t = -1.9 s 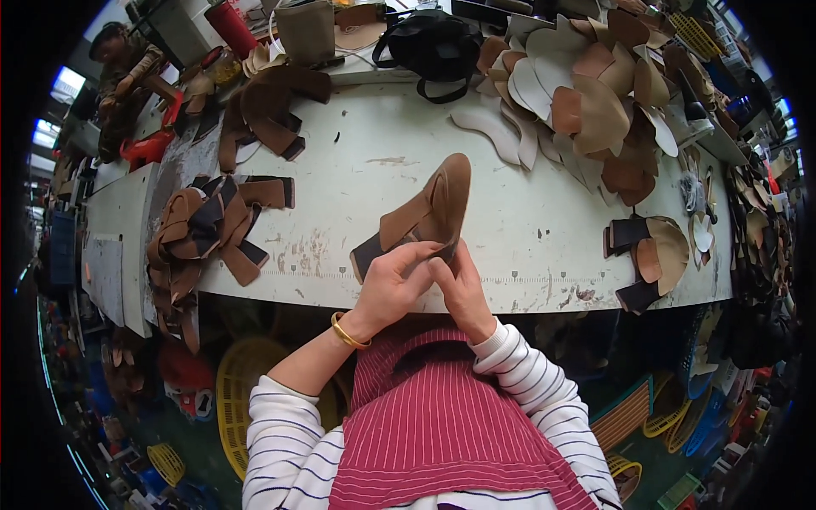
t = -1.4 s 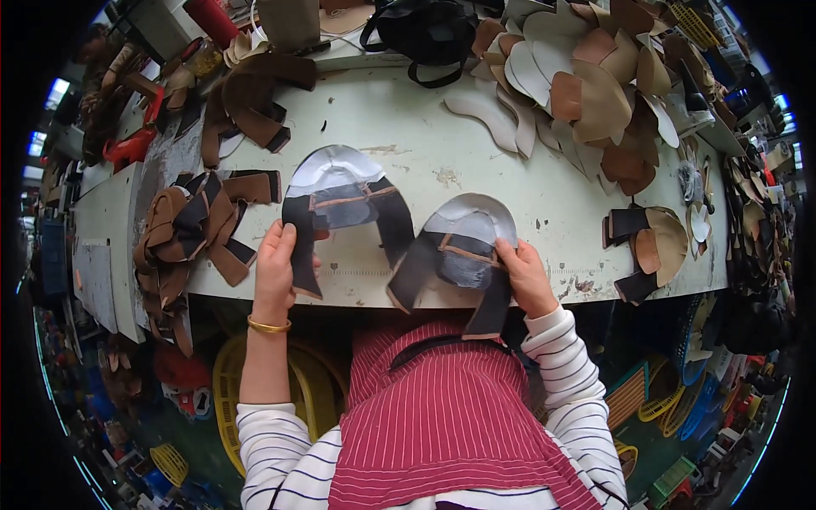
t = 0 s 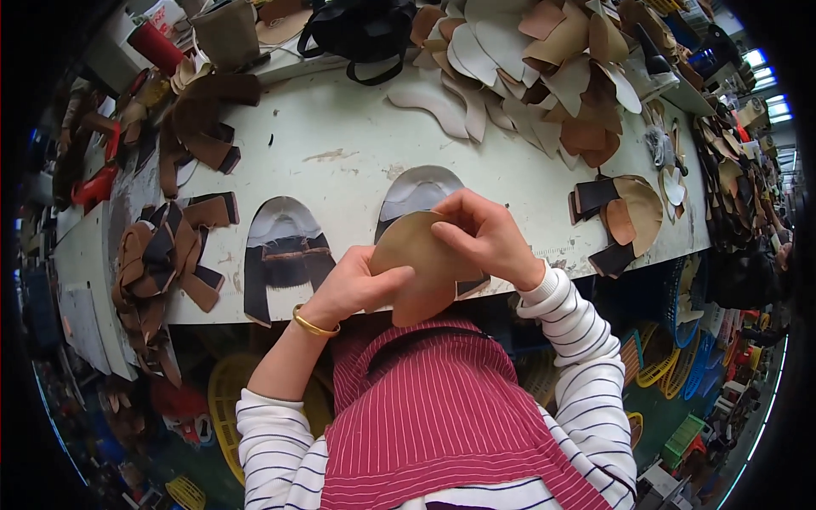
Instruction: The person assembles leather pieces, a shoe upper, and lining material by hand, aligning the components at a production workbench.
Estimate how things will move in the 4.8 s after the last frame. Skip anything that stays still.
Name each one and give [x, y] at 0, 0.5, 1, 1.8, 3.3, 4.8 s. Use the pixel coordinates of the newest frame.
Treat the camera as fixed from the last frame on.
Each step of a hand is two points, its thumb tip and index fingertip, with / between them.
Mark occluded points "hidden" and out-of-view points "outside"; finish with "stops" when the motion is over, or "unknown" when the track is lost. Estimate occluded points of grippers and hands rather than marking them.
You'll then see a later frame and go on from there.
brown shoe upper with black and grey inside: [418, 198] [418, 198] [418, 198] [418, 198] hidden [393, 276]
tan lining with orange tongue: [418, 264] [488, 182] [423, 217] [420, 221] [418, 212] [420, 238]
left hand: [410, 273]/[418, 268] [374, 233]/[391, 239] [365, 218]/[383, 219] [401, 232]/[393, 241] [404, 256]/[413, 226] [396, 217]/[405, 187]
right hand: [441, 230]/[438, 218] [501, 199]/[495, 201] [458, 216]/[454, 215] [448, 227]/[453, 220] [444, 255]/[429, 224] [439, 214]/[432, 207]

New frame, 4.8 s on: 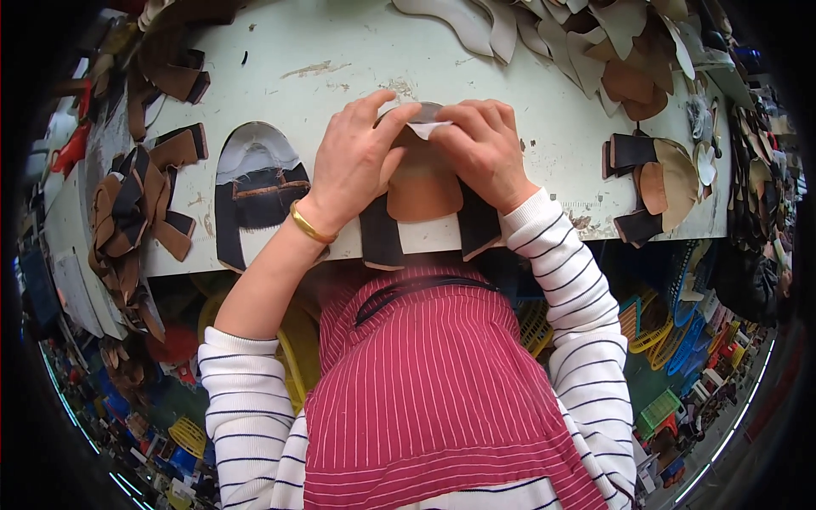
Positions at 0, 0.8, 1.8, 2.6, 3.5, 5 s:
brown shoe upper with black and grey inside: [383, 232] [375, 227] [433, 235] [425, 264] [396, 248] [450, 288]
tan lining with orange tongue: [423, 171] [422, 171] [439, 230] [427, 253] [425, 221] [424, 268]
left hand: [394, 142]/[407, 106] [411, 121]/[398, 112] [432, 175]/[425, 173] [420, 201]/[423, 193] [424, 224]/[433, 204] [422, 260]/[411, 234]
right hand: [449, 142]/[441, 133] [434, 122]/[448, 112] [455, 166]/[464, 176] [452, 201]/[452, 197] [489, 175]/[470, 153] [437, 214]/[432, 248]

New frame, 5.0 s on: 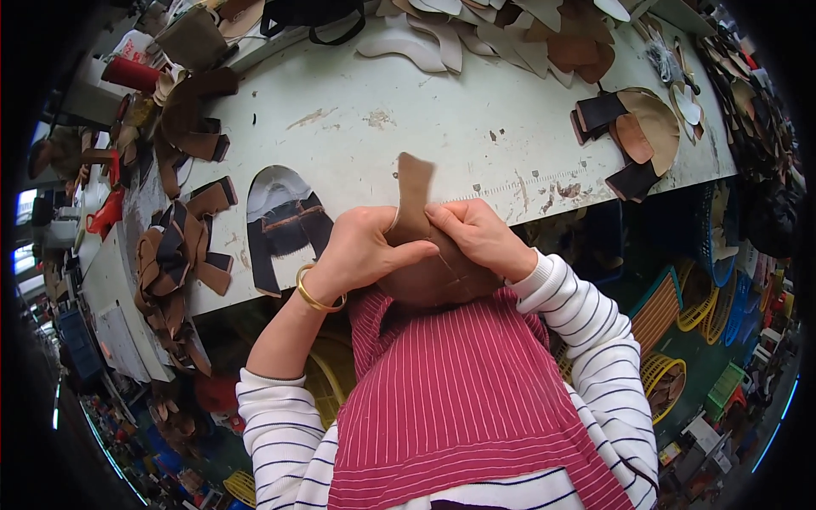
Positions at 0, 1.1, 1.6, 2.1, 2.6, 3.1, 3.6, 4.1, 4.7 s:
brown shoe upper with black and grey inside: [431, 249] [440, 262] [531, 161] [634, 144] stops
brown shoe upper with black and grey inside: [286, 219] [286, 219] [286, 219] [304, 207] [377, 177] [372, 166] [350, 161] [350, 161] [350, 196]
tan lining with orange tongue: [431, 261] [440, 263] [549, 143] [651, 128] stops
tan lining with orange tongue: hidden outside outside outside outside outside [514, 82] [623, 61] [488, 98]
bunch of tan and white linings: hidden hidden outside outside outside outside [437, 70] [444, 53] [439, 112]
left hand: [425, 252]/[415, 235] [417, 223]/[434, 224] [342, 216]/[360, 218] [315, 243]/[299, 208] [390, 222]/[376, 183] [398, 205]/[401, 182] [411, 88]/[426, 93] [415, 75]/[419, 73] [364, 230]/[353, 199]
right hand: [430, 210]/[435, 243] [481, 177]/[467, 204] [589, 165]/[586, 158] [606, 68]/[619, 44] outside outside [529, 137]/[530, 123] [657, 87]/[660, 80] [550, 93]/[541, 86]

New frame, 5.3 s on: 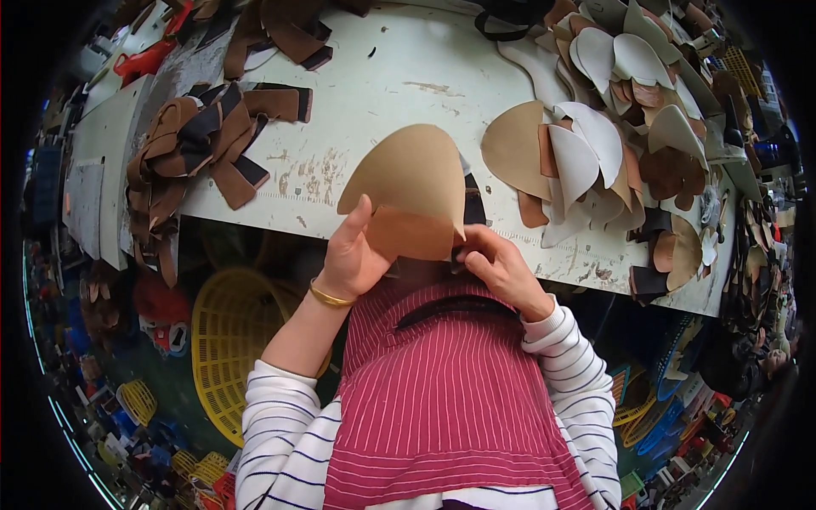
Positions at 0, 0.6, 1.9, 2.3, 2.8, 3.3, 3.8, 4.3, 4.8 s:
brown shoe upper with black and grey inside: [472, 199] [472, 199] [472, 199] [472, 199] [472, 199] [472, 199] [387, 240] [435, 223] [439, 227]
tan lining with orange tongue: [411, 191] [419, 166] [416, 180] [415, 182] [415, 172] [416, 177] [422, 193] [429, 238] [434, 245]
left hand: [359, 195]/[405, 181] [394, 191]/[392, 196] [390, 194]/[384, 206] [389, 196]/[384, 209] [392, 219]/[410, 189] [405, 211]/[417, 169] [405, 170]/[413, 136] [416, 211]/[426, 198] [432, 224]/[432, 208]
right hand: [465, 246]/[455, 240] [453, 189]/[457, 179] [450, 193]/[471, 198] [451, 191]/[472, 196] [443, 215]/[430, 176] [441, 210]/[433, 168] [443, 172]/[444, 167] [450, 213]/[456, 207] [464, 231]/[468, 227]

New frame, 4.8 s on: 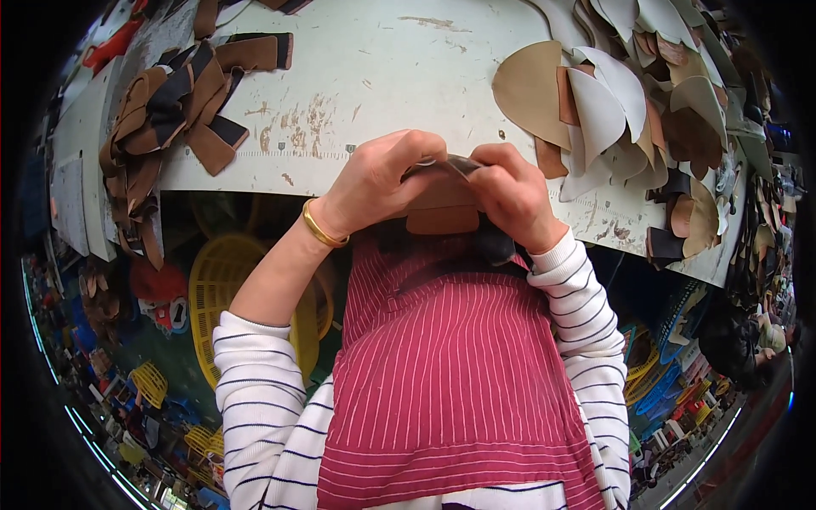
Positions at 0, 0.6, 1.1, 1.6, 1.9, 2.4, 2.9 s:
brown shoe upper with black and grey inside: [446, 178] [441, 188] [450, 189] [459, 205] [459, 201] [470, 189] [472, 192]
tan lining with orange tongue: [441, 199] [440, 214] [448, 226] [450, 225] [450, 229] [455, 221] [461, 221]
left hand: [438, 175]/[438, 157] [441, 179]/[448, 168] [446, 166]/[450, 138] [453, 188]/[467, 161] [446, 186]/[450, 176] [449, 168]/[439, 151] [469, 160]/[461, 164]
right hand: [475, 183]/[480, 179] [471, 181]/[475, 173] [469, 173]/[475, 160] [477, 178]/[471, 170] [477, 191]/[469, 185] [481, 175]/[498, 175] [487, 163]/[495, 164]

